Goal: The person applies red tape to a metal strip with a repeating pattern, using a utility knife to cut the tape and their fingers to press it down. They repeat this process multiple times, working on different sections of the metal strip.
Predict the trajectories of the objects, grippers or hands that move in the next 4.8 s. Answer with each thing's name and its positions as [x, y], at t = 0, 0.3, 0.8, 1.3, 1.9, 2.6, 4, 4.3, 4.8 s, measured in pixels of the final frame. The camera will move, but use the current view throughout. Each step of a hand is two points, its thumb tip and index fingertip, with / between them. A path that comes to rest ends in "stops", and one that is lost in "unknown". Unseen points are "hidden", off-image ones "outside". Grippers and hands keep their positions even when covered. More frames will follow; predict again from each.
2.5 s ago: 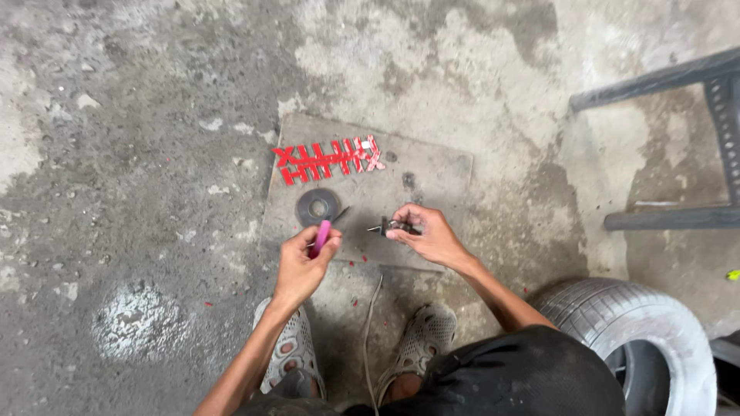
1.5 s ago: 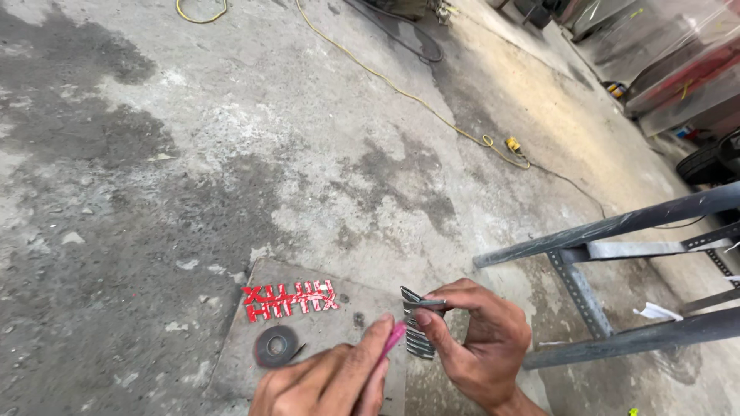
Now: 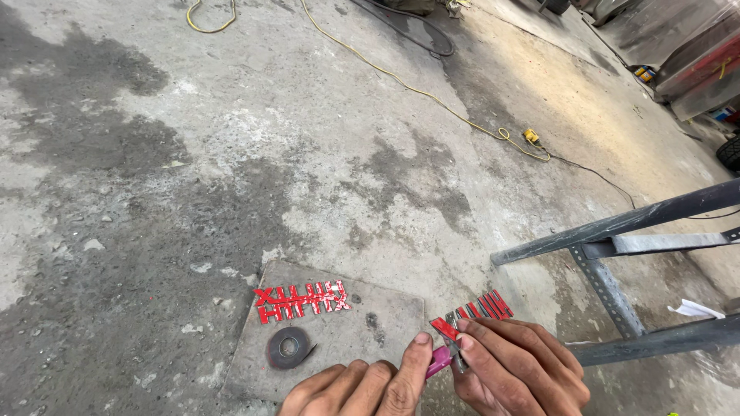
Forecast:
pink utility knife: [438, 361] [442, 356] [428, 346] [417, 336] [406, 332] [405, 332] [402, 334] [418, 348] [429, 354]
chrome emblem strip with red tape: [472, 314] [463, 324] [444, 333] [431, 328] [427, 339] [434, 328] [417, 351] [419, 328] [400, 332]
left hand: [403, 385]/[418, 335] [413, 381]/[420, 330] [394, 375]/[406, 327] [383, 370]/[395, 317] [381, 362]/[388, 316] [379, 369]/[386, 318] [390, 340]/[395, 319] [404, 372]/[409, 323] [414, 385]/[424, 329]
right hand: [454, 358]/[467, 337] [455, 346]/[470, 331] [445, 332]/[458, 323] [432, 321]/[442, 310] [424, 320]/[434, 305] [423, 318]/[438, 310] [436, 315]/[437, 308] [447, 324]/[454, 329] [452, 335]/[461, 334]

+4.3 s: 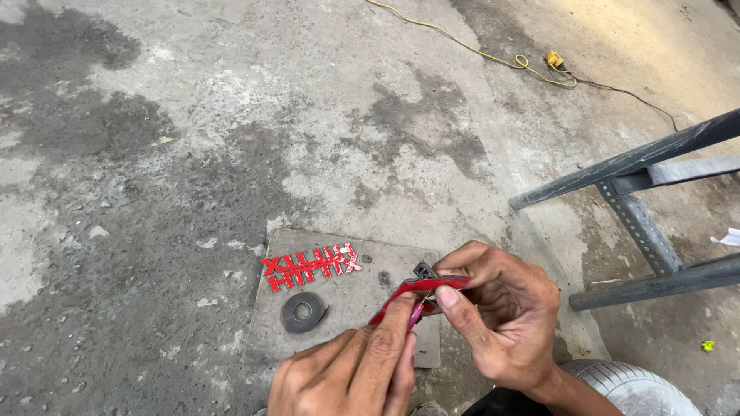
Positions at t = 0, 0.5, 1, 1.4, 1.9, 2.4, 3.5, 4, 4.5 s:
pink utility knife: [414, 317] [427, 322] [428, 323] [427, 322] [427, 325] [427, 326] [430, 323] [412, 317] [340, 326]
chrome emblem strip with red tape: [416, 294] [394, 300] [394, 298] [391, 296] [393, 299] [393, 299] [390, 296] [390, 295] [404, 338]
left hand: [401, 342]/[401, 291] [413, 354]/[418, 296] [412, 357]/[421, 299] [412, 356]/[420, 299] [410, 363]/[418, 304] [410, 357]/[418, 303] [409, 359]/[420, 300] [404, 346]/[409, 295] [383, 313]/[365, 279]
right hand: [447, 287]/[455, 291] [452, 300]/[463, 298] [449, 302]/[460, 303] [448, 300]/[458, 304] [461, 306]/[469, 308] [466, 305]/[472, 310] [460, 305]/[466, 297] [438, 295]/[450, 286] [418, 287]/[413, 282]

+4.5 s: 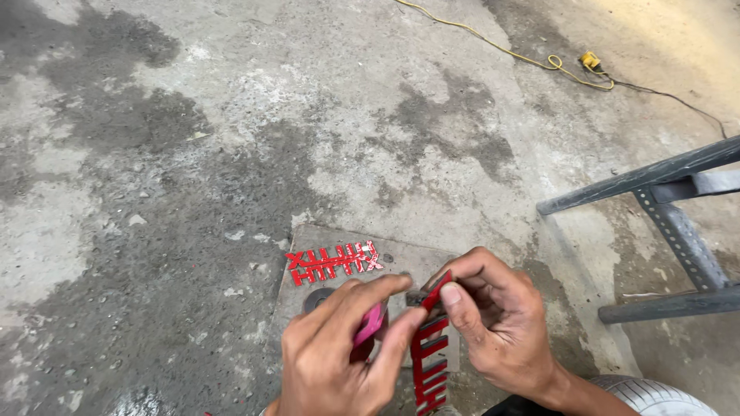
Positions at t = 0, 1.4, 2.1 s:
pink utility knife: [369, 322] [448, 328] [446, 330]
chrome emblem strip with red tape: [430, 339] [467, 307] [461, 310]
left hand: [411, 312]/[395, 277] [431, 343]/[434, 298] [420, 347]/[430, 301]
right hand: [446, 288]/[440, 283] [469, 302]/[482, 285] [463, 301]/[479, 290]

